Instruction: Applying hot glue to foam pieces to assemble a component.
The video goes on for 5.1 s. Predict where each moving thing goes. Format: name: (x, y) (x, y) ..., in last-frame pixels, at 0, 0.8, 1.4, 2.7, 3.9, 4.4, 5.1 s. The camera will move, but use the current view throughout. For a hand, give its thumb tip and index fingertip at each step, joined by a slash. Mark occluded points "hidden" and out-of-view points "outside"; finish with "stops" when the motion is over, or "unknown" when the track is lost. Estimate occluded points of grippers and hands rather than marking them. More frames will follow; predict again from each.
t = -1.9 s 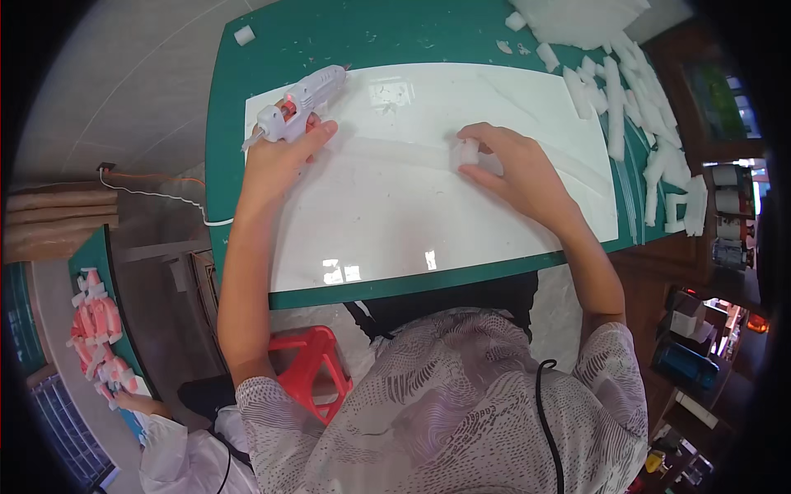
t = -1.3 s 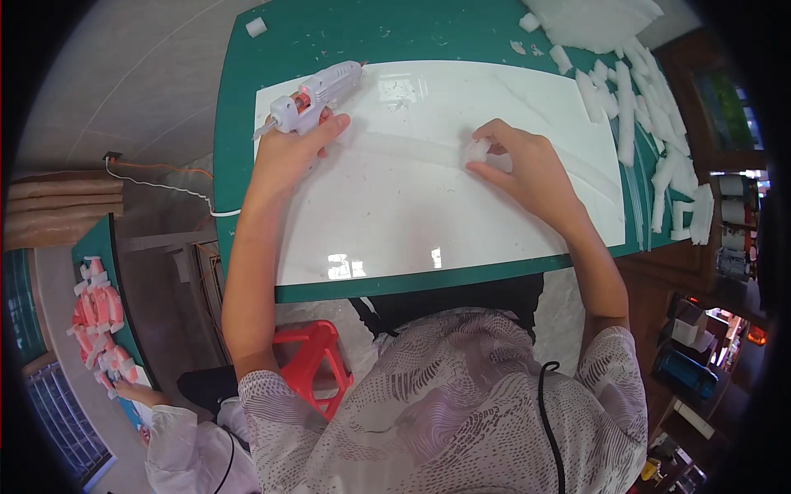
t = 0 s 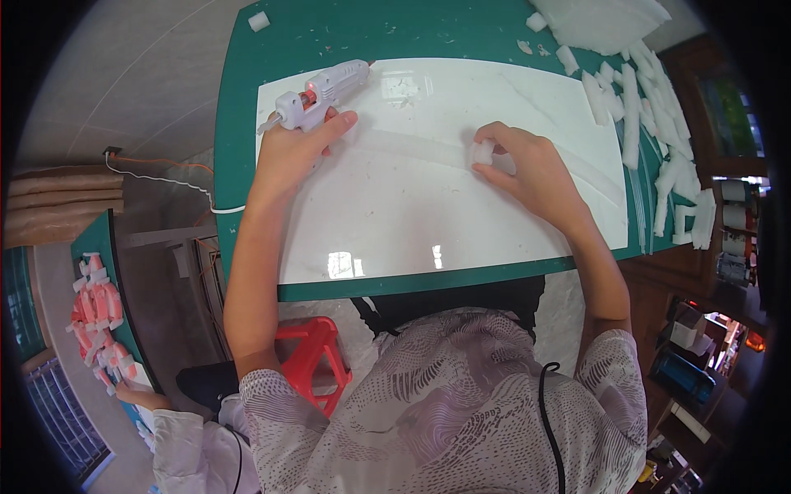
white hot glue gun: (319, 96) (320, 96) (322, 98) (323, 97) (321, 100) (319, 98) (263, 145)
long white foam strip: (591, 175) (591, 175) (591, 175) (591, 175) (591, 175) (581, 169) (538, 131)
left hand: (349, 117)/(336, 110) (352, 118)/(332, 120) (356, 120)/(336, 122) (354, 124)/(339, 112) (349, 120)/(331, 116) (349, 120)/(332, 116) (273, 155)/(276, 142)
right hand: (482, 167)/(483, 142) (481, 170)/(480, 145) (482, 169)/(481, 145) (482, 169)/(479, 144) (491, 170)/(489, 128) (583, 184)/(587, 156) (548, 155)/(549, 128)

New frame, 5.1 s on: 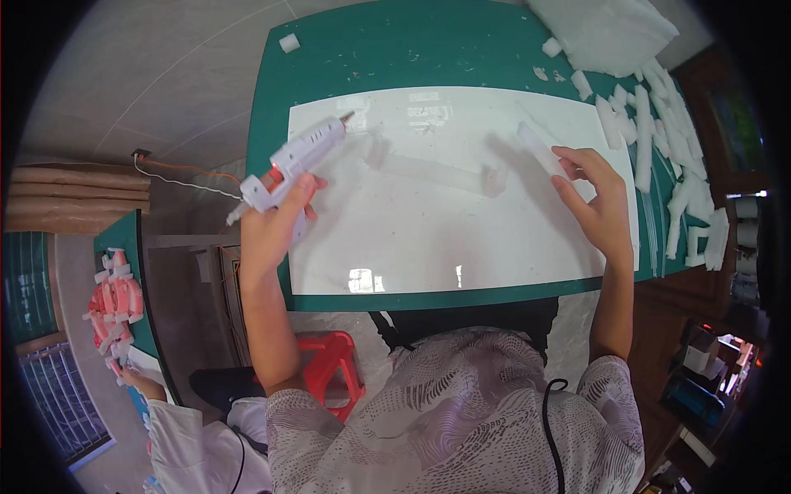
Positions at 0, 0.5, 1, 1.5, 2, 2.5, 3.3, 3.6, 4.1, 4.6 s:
white hot glue gun: (294, 163) (307, 187) (304, 195) (309, 216) (424, 204) (427, 199) (414, 210) (323, 201) (289, 129) (330, 121)
long white foam strip: (550, 157) (534, 160) (533, 162) (540, 150) (550, 160) (546, 166) (548, 163) (517, 149) (414, 146) (403, 146)
left hand: (304, 174)/(306, 161) (318, 201)/(322, 195) (315, 212)/(318, 207) (323, 234)/(326, 212) (433, 230)/(423, 223) (439, 225)/(423, 220) (427, 239)/(418, 229) (329, 228)/(343, 212) (319, 145)/(314, 146) (363, 140)/(352, 140)
right hand: (560, 180)/(561, 154) (545, 183)/(544, 157) (548, 186)/(543, 159) (547, 178)/(547, 151) (556, 185)/(558, 157) (555, 190)/(556, 162) (556, 189)/(558, 161) (532, 169)/(529, 139) (431, 160)/(427, 139) (426, 161)/(422, 141)

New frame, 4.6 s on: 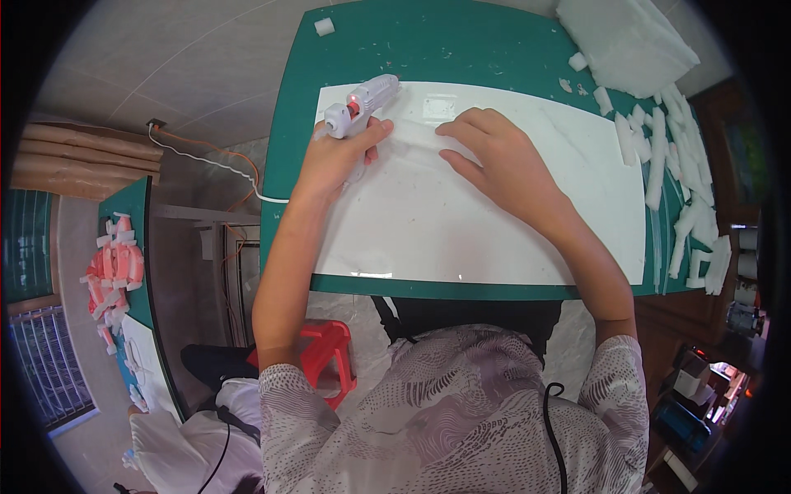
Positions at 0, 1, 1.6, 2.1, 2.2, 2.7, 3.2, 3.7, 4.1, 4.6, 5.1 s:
white foam strip with end blocks: (423, 153) (423, 153) (454, 169) stops
long white foam strip: (433, 136) (460, 152) stops
right hand: (452, 153)/(450, 134) (542, 140)/(540, 110) (512, 201)/(521, 173) stops

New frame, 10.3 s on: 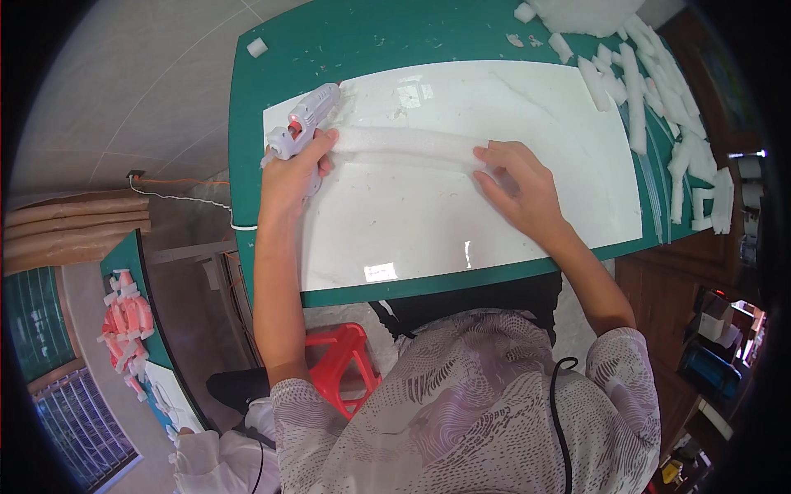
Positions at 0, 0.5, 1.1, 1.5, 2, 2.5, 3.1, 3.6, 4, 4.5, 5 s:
white hot glue gun: (304, 120) (303, 120) (303, 120) (290, 124) (280, 123) (277, 126) (275, 128) (271, 132) (285, 126) (332, 122) (339, 130)
white foam strip with end blocks: (405, 161) (404, 160) (404, 161) (405, 159) (419, 161) (448, 163) (455, 176) (504, 205) (732, 186) hidden hidden
long white foam strip: (409, 141) (408, 141) (408, 140) (407, 138) (421, 128) (452, 113) (449, 133) (495, 160) (728, 169) hidden hidden
left hand: (334, 132)/(325, 142) (334, 132)/(326, 141) (331, 132)/(324, 140) (319, 130)/(315, 132) (308, 129)/(304, 126) (304, 129)/(300, 122) (301, 132)/(297, 121) (290, 137)/(288, 136) (299, 135)/(299, 136) (356, 132)/(342, 128) (344, 149)/(328, 135)
right hand: (482, 177)/(480, 155) (481, 177)/(479, 155) (483, 177)/(479, 153) (480, 178)/(485, 129) (492, 165)/(502, 112) (534, 153)/(526, 119) (528, 164)/(527, 123) (581, 172)/(569, 142) (723, 222)/(713, 215) (687, 209)/(689, 207) (515, 256)/(491, 257)

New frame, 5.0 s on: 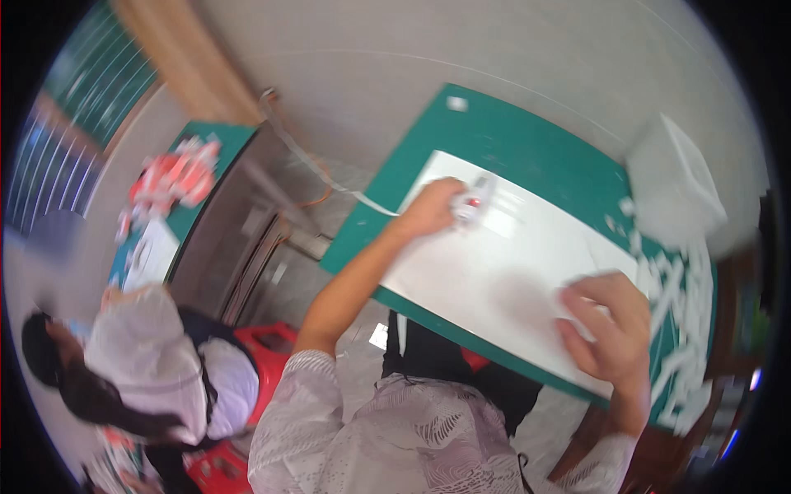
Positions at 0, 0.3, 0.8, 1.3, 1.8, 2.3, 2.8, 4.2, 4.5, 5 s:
white hot glue gun: (472, 201) (452, 192) (455, 187) (450, 191) (470, 195) (460, 201) stops
long white foam strip: (667, 303) (667, 303) (667, 303) (671, 280) (652, 265) (563, 236) (541, 291) (504, 303) (495, 293) (523, 289)
long white foam strip: (667, 373) (667, 373) (667, 373) (667, 373) (667, 373) (667, 373) (675, 357) (560, 279) (523, 281) (522, 273)
left hand: (465, 216)/(463, 199) (451, 214)/(455, 191) (440, 203)/(446, 185) (424, 208)/(436, 185) (464, 201)/(475, 187) (538, 282)/(540, 247) (475, 288)/(499, 250) (473, 294)/(478, 246) (462, 296)/(468, 250) (467, 278)/(475, 241)
right hand: (566, 321)/(568, 301) (519, 447)/(525, 447) (642, 384)/(651, 366) (648, 304)/(666, 291) (640, 317)/(648, 294) (551, 344)/(564, 316) (659, 359)/(674, 358) (597, 310)/(600, 284) (574, 308)/(574, 280) (569, 311)/(575, 276)

